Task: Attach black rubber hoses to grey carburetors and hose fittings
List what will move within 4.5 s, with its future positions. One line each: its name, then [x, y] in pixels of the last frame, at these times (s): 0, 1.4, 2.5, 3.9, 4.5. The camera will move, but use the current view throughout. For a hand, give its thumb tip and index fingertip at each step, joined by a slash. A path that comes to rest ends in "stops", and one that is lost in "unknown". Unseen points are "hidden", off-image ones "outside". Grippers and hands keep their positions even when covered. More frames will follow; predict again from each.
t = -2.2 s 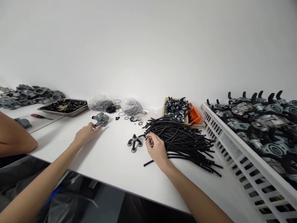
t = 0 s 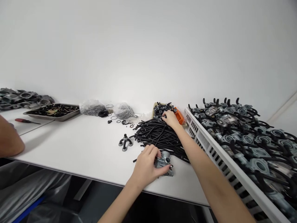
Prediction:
grey metal carburetor: [162, 162] [174, 165] stops
left hand: [166, 164]/[159, 160] [176, 171]/[173, 148] [175, 172]/[173, 150] stops
right hand: [163, 117]/[163, 116] [189, 161]/[188, 159] [187, 162]/[187, 161] [188, 161]/[185, 161] [187, 162]/[184, 158]

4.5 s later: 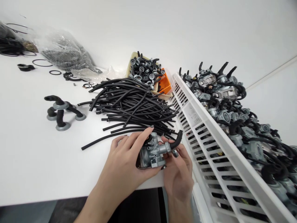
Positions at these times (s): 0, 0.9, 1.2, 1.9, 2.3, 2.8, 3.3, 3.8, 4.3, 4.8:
right hand: [175, 149]/[170, 142] [169, 147]/[166, 137] [170, 147]/[167, 138] [173, 146]/[169, 138] [170, 147]/[166, 140] [170, 147]/[165, 141] [170, 147]/[166, 140] [170, 147]/[164, 139] [170, 146]/[165, 139] [171, 146]/[166, 142]

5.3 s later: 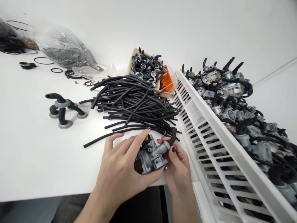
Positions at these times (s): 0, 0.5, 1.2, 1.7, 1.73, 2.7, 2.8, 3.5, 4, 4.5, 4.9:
grey cap fitting with curved black rubber hose: [172, 139] [172, 140] [171, 139] [173, 140] [173, 140] [171, 139] [171, 139] [171, 143] [171, 142] [173, 143] [175, 146]

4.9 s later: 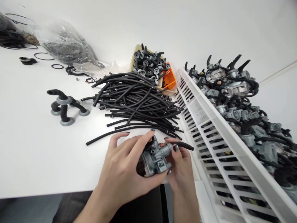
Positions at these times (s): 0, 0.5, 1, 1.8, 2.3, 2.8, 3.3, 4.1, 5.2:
grey metal carburetor: [155, 159] [153, 156] [153, 156] [151, 153] [152, 154] [153, 155] [154, 156] [151, 153] [153, 156]
grey cap fitting with curved black rubber hose: [179, 145] [179, 143] [178, 142] [173, 137] [174, 136] [174, 138] [175, 140] [174, 139] [177, 142]
left hand: [158, 160]/[156, 135] [155, 159]/[152, 133] [157, 158]/[152, 132] [153, 157]/[149, 131] [153, 157]/[149, 131] [154, 158]/[151, 132] [157, 158]/[152, 133] [154, 157]/[148, 132] [157, 158]/[152, 132]
right hand: [172, 143]/[166, 141] [175, 149]/[170, 143] [172, 146]/[168, 140] [173, 143]/[165, 137] [168, 145]/[166, 139] [169, 146]/[165, 136] [169, 145]/[165, 140] [174, 147]/[167, 141] [170, 146]/[166, 141]

